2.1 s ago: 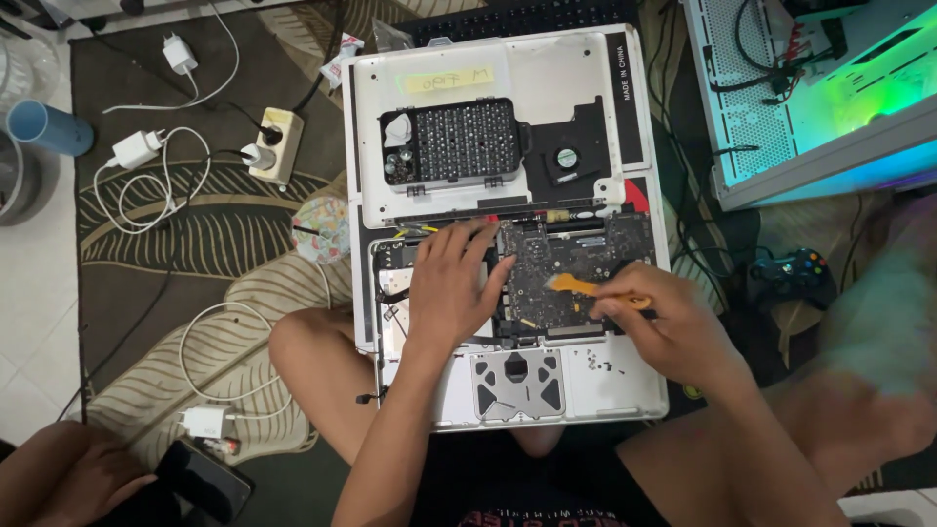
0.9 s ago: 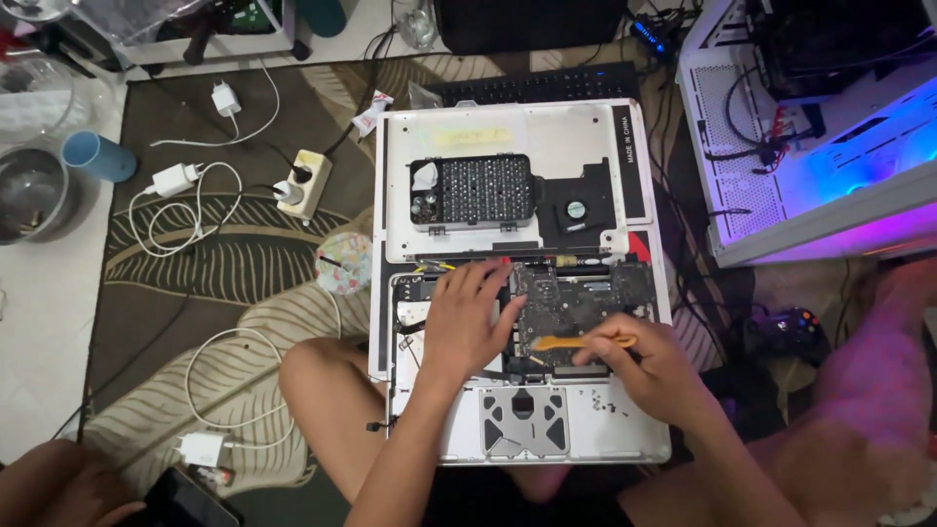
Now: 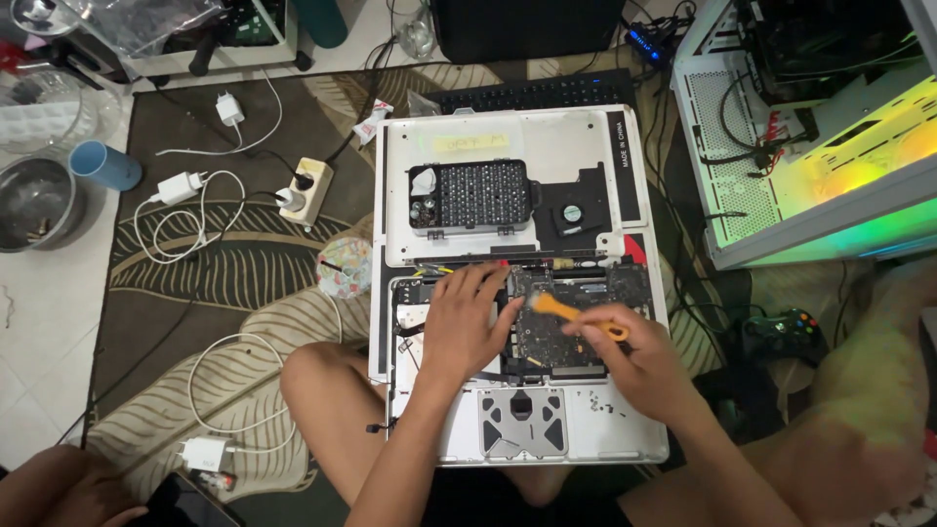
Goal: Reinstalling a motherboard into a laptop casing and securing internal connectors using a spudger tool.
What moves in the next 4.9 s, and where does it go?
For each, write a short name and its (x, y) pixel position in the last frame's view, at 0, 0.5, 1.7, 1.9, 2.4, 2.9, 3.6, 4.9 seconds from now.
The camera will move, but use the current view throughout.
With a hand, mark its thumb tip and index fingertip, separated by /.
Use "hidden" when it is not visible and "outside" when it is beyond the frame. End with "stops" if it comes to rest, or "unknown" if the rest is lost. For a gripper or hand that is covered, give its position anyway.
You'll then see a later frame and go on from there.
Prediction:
small orange cleaning brush: (578, 316) (547, 317) (629, 310) (637, 319) (690, 292) (686, 291) (654, 307) (656, 306)
left hand: (522, 304)/(507, 270) (529, 314)/(516, 270) (534, 326)/(514, 275) stops
right hand: (584, 331)/(569, 321) (557, 348)/(539, 325) (635, 309)/(624, 315) (646, 307)/(638, 319) (700, 286)/(693, 290) (690, 285)/(685, 289) (666, 296)/(657, 313) (668, 291)/(656, 308)

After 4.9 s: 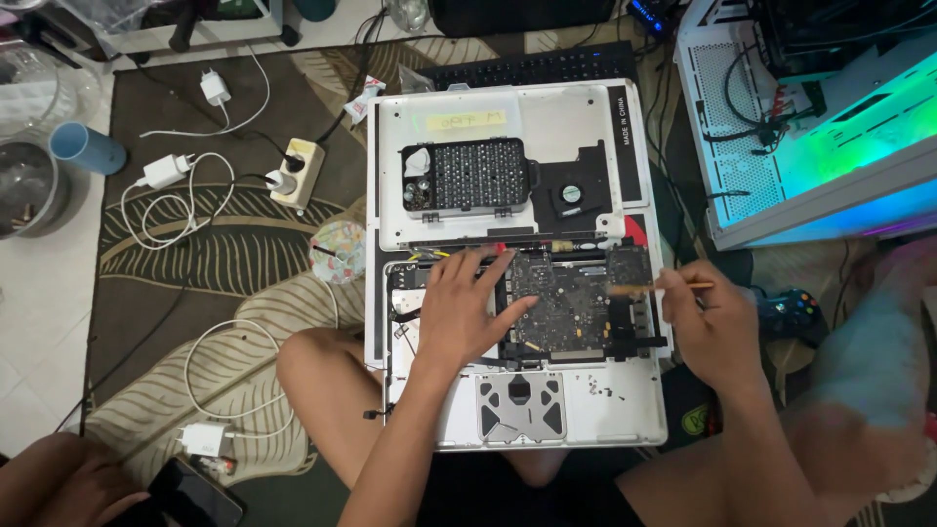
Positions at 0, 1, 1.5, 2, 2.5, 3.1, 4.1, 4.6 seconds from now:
small orange cleaning brush: (660, 287) (623, 299) (600, 304) (615, 285) (605, 300) (583, 286) (561, 291) (558, 295)
right hand: (674, 271)/(660, 289) (631, 291)/(623, 308) (610, 309)/(604, 317) (622, 290)/(613, 290) (612, 296)/(603, 300) (584, 300)/(576, 296) (572, 300)/(555, 291) (565, 308)/(553, 294)

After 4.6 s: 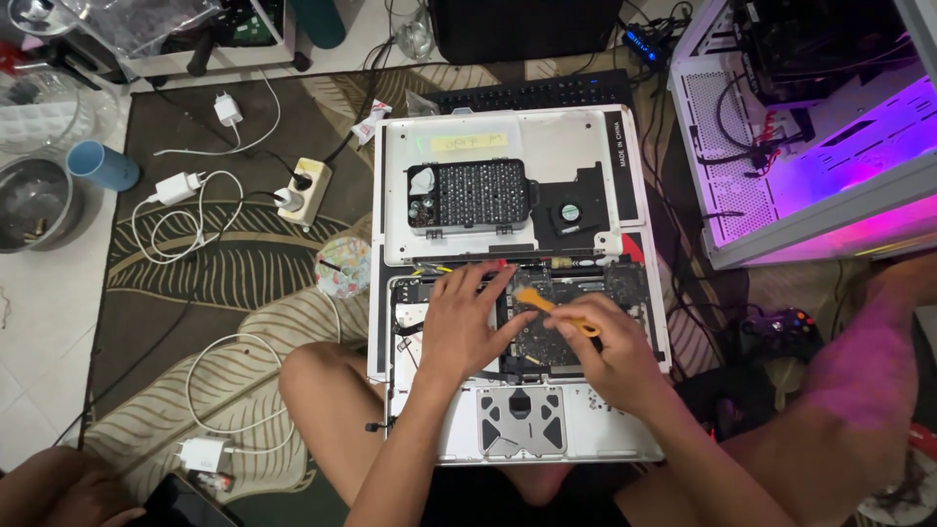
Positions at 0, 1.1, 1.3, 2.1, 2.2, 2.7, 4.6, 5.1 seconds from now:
small orange cleaning brush: (556, 312) (586, 312) (581, 315) (564, 335) (567, 330) (570, 317) (581, 317) (580, 318)
left hand: (531, 317)/(513, 268) (530, 316)/(513, 268) (525, 307)/(515, 267) (509, 293)/(513, 267) (509, 293)/(513, 267) (479, 284)/(496, 271) unknown
right hand: (563, 325)/(552, 311) (587, 313)/(574, 309) (588, 318)/(577, 328) (570, 338)/(561, 345) (571, 332)/(558, 332) (573, 325)/(561, 324) (588, 326)/(573, 326) (588, 335)/(580, 322)

